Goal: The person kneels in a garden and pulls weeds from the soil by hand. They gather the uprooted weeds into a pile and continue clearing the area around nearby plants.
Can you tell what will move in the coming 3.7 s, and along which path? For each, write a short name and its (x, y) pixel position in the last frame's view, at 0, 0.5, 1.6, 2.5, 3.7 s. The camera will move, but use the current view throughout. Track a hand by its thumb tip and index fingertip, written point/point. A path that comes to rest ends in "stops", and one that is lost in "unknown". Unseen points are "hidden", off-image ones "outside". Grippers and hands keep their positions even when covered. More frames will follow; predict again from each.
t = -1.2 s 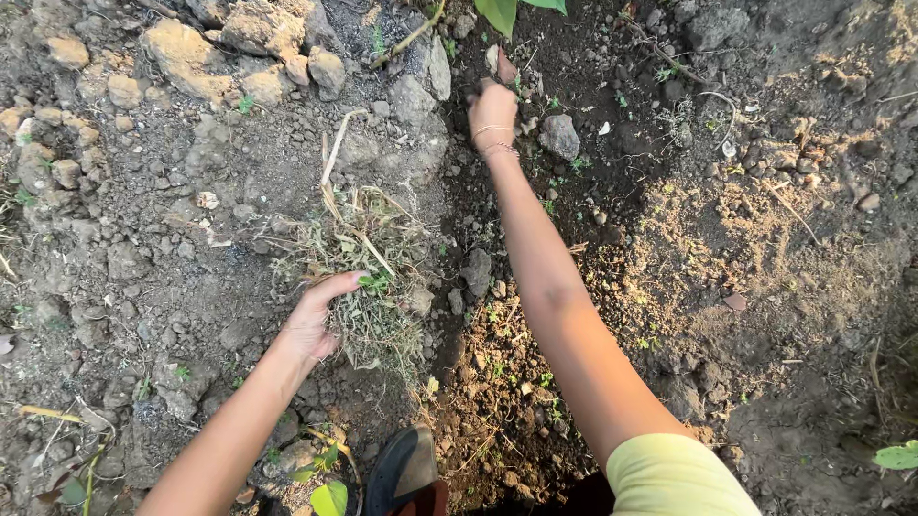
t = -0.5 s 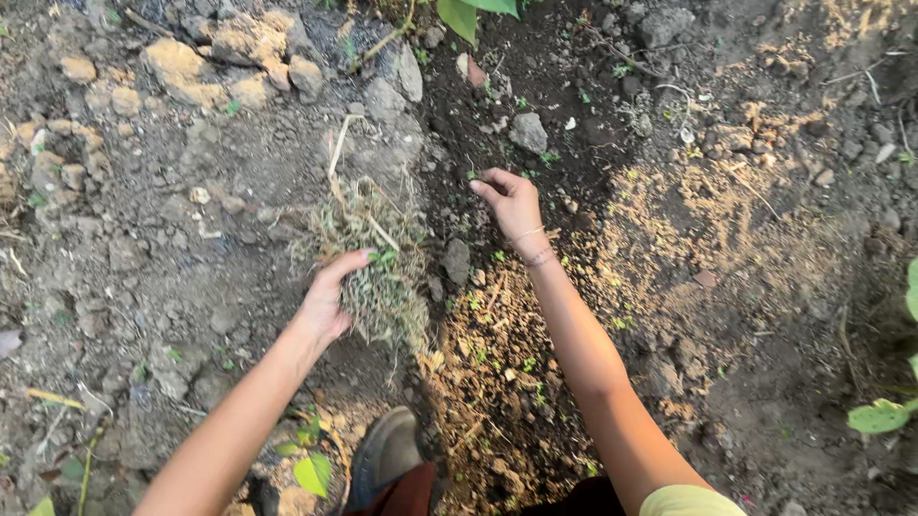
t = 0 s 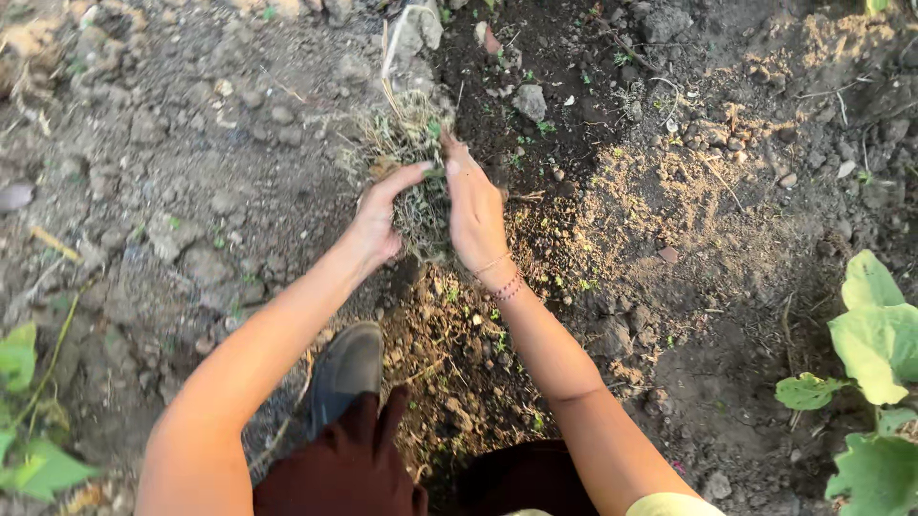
bundle of dry grass and weeds: (413, 169) (345, 217) (339, 241) outside outside
left hand: (418, 169)/(430, 164) (348, 215)/(369, 196) (345, 257)/(359, 217) outside outside
right hand: (454, 160)/(447, 130) (361, 228)/(376, 174) (365, 231)/(367, 189) outside outside

